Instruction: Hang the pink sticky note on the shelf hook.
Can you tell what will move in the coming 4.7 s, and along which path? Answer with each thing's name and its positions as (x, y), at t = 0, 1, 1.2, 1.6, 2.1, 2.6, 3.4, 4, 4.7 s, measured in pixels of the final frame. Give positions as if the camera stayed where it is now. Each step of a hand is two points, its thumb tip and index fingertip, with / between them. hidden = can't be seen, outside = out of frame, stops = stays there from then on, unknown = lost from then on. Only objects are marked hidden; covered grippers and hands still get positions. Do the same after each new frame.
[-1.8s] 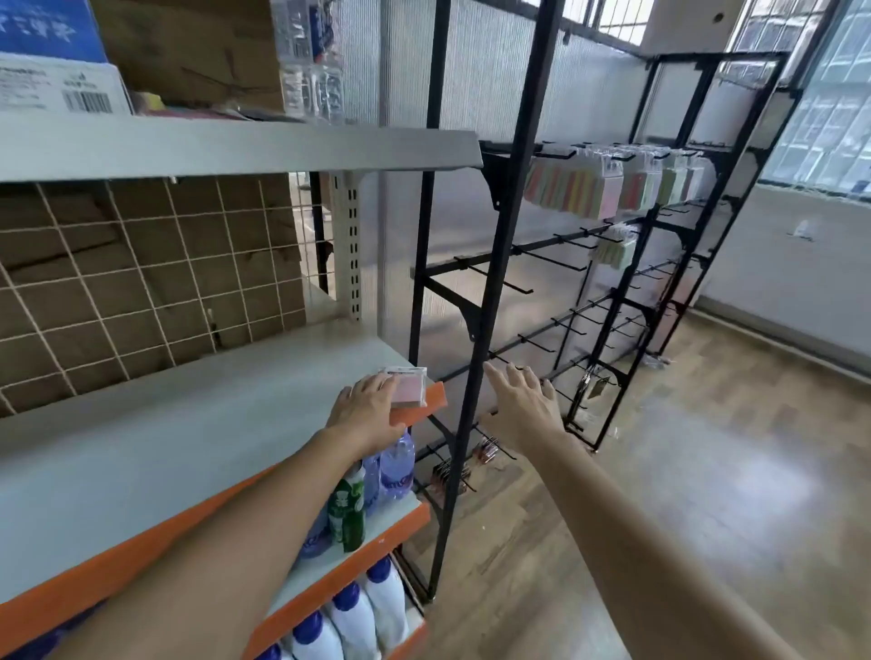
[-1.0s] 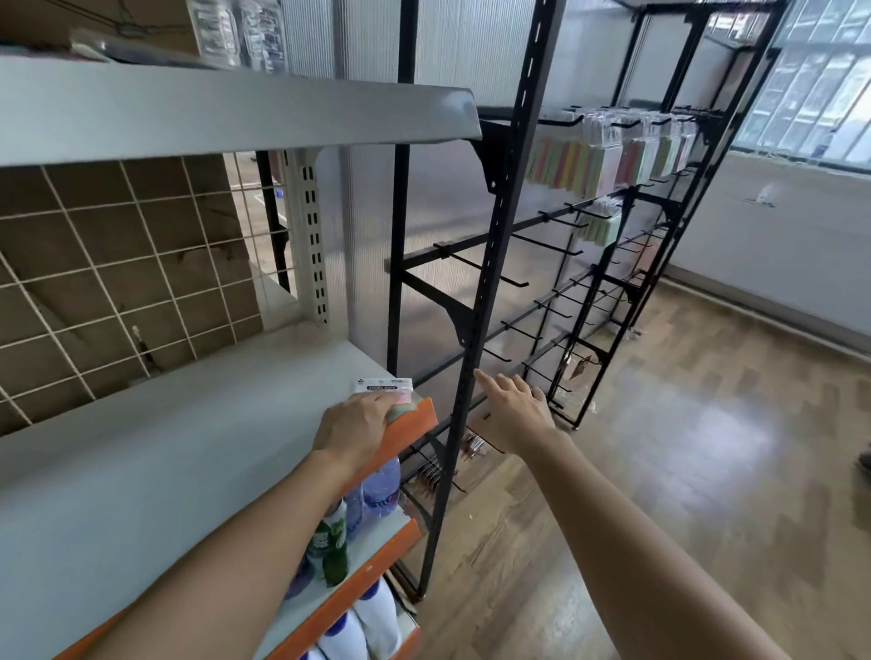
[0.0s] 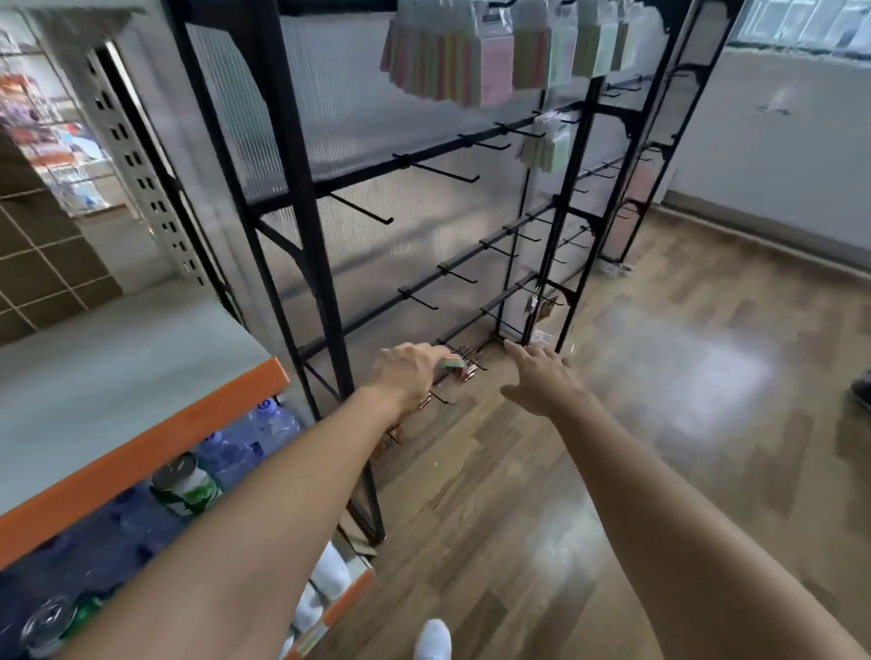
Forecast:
pink sticky note pack: (449, 362) (588, 233) (631, 218) (665, 200) (669, 169) (662, 150) (656, 122) (652, 114) (683, 16)
left hand: (429, 352)/(450, 341) (568, 239)/(574, 237) (615, 223)/(621, 221) (649, 205)/(650, 205) (652, 176)/(650, 178) (646, 157)/(641, 155) (643, 135)/(636, 126) (640, 141)/(633, 119) (616, 129)/(600, 124)
right hand: (501, 384)/(506, 335) (621, 253)/(618, 228) (654, 239)/(652, 215) (678, 210)/(676, 191) (683, 182)/(677, 165) (672, 164)/(658, 151) (645, 136)/(631, 132) (641, 121)/(638, 124) (659, 27)/(659, 28)

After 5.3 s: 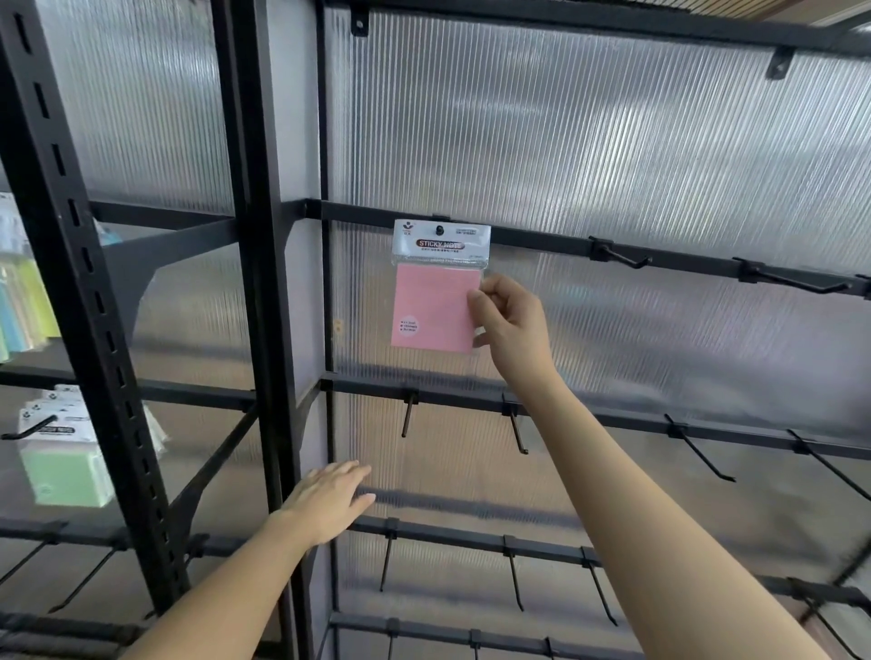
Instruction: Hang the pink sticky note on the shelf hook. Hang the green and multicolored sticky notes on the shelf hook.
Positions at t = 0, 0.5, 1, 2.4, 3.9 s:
pink sticky note pack: (438, 287) (439, 281) (440, 269) (429, 281) (429, 281)
left hand: (374, 488)/(374, 454) (372, 482)/(369, 443) (377, 458)/(374, 417) outside/(302, 633) outside
right hand: (475, 292)/(465, 300) (473, 284)/(465, 295) (471, 277)/(466, 288) outside/(376, 609) outside

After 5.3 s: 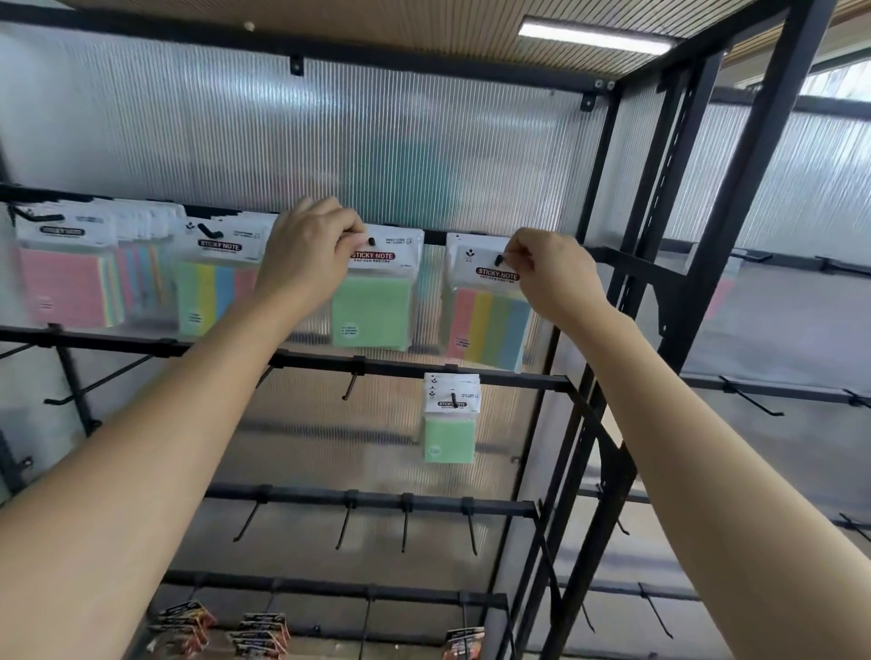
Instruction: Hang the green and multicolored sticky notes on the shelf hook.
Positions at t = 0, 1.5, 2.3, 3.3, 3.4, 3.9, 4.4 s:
green sticky note pack: (373, 293) (719, 575) (822, 449) outside (870, 312) (841, 313) (809, 300)
pink-yellow-green-blue striped sticky note pack: (489, 306) (803, 632) outside outside stops
left hand: (362, 226)/(356, 230) (726, 524)/(717, 530) (825, 410)/(813, 416) outside outside (864, 271)/(860, 279) (829, 259)/(823, 264)
right hand: (518, 247)/(509, 254) (856, 603)/(847, 604) outside outside outside outside outside

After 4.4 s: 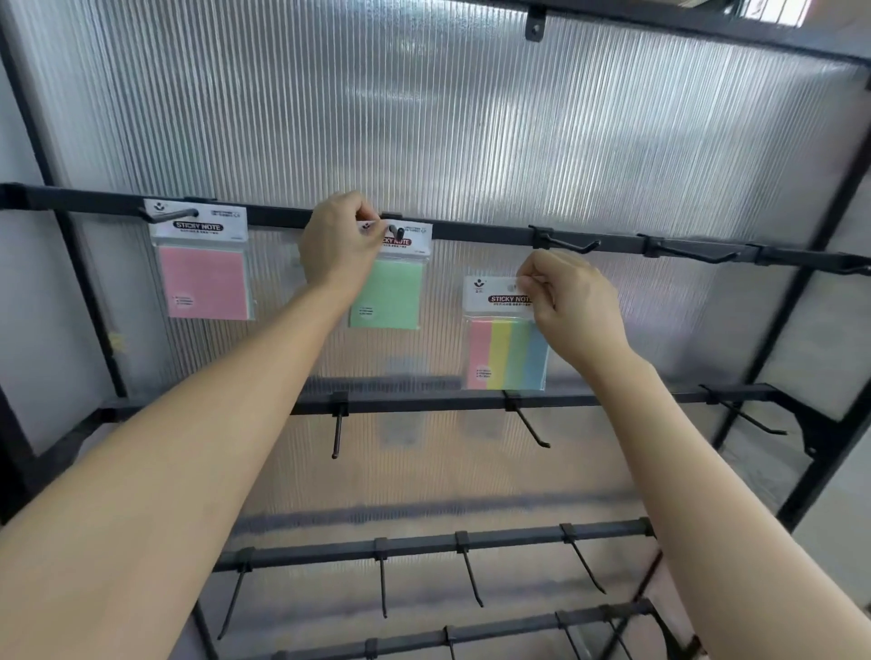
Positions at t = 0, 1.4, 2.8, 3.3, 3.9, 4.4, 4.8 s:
pink-yellow-green-blue striped sticky note pack: (506, 336) (575, 295) (535, 280) stops
left hand: (381, 214)/(373, 222) (495, 308)/(485, 271) (429, 438)/(419, 395) outside/(69, 615) outside outside outside
right hand: (526, 275)/(525, 283) (602, 231)/(591, 241) (493, 433)/(499, 375) outside/(178, 576) outside outside outside

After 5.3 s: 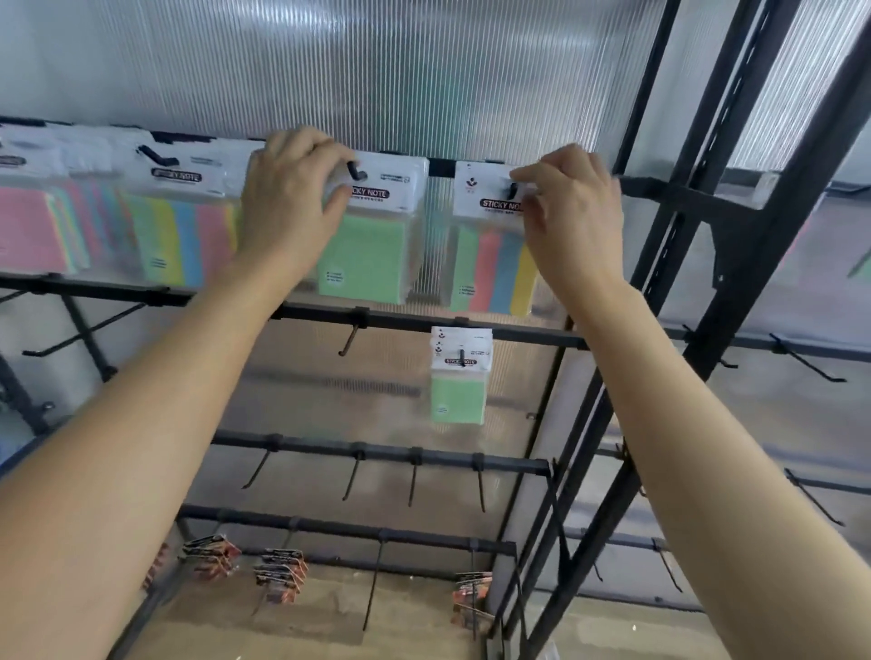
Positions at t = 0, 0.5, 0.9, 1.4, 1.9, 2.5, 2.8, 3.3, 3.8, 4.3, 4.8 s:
green sticky note pack: (367, 234) (365, 232) (362, 226) (499, 401) (720, 559) outside outside outside outside outside outside
green-pink-blue-yellow striped sticky note pack: (495, 245) (495, 245) (498, 245) (579, 427) (808, 615) outside outside outside outside outside outside
left hand: (344, 179)/(343, 153) (346, 162)/(349, 155) (336, 136)/(336, 141) (499, 348)/(494, 351) (731, 504)/(725, 508) outside outside outside outside outside outside
right hand: (539, 197)/(521, 176) (537, 178)/(523, 177) (551, 169)/(537, 165) (628, 375)/(614, 374) outside/(866, 582) outside outside outside outside outside outside

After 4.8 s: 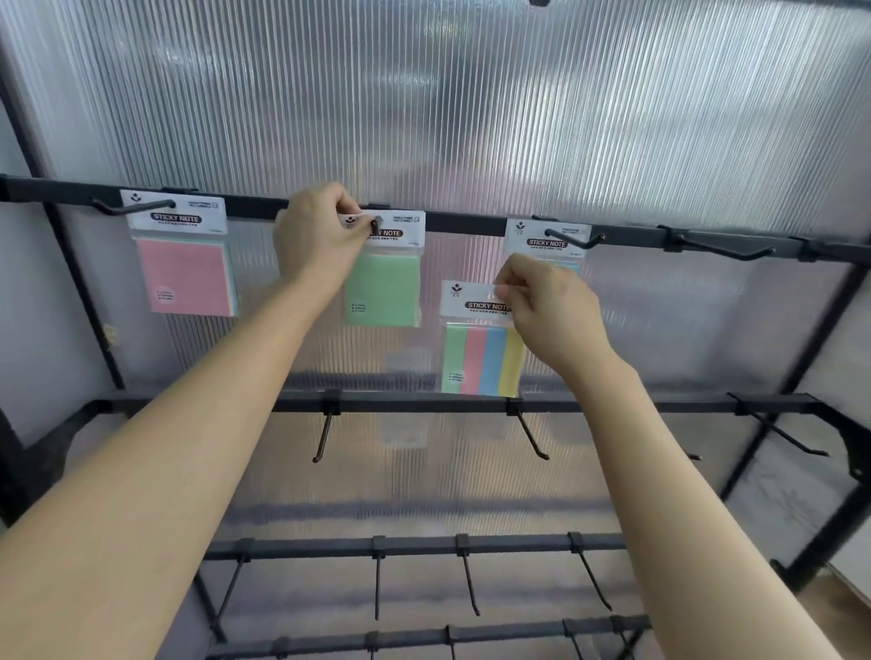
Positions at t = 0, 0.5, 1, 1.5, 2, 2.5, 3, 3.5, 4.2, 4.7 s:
green-pink-blue-yellow striped sticky note pack: (482, 342) (521, 364) (581, 313) (557, 296) (524, 275) (525, 280) (525, 280) (525, 280) hidden hidden
left hand: (373, 208)/(356, 213) (383, 330)/(357, 265) (473, 330)/(458, 262) (468, 327)/(451, 261) (459, 325)/(438, 261) (461, 357)/(441, 297) (351, 481)/(325, 415) outside outside outside
right hand: (505, 281)/(503, 290) (552, 308)/(548, 314) (621, 244)/(616, 252) (600, 226)/(590, 237) (559, 219)/(573, 229) (574, 320)/(596, 272) (433, 474)/(441, 409) outside/(31, 656) outside outside

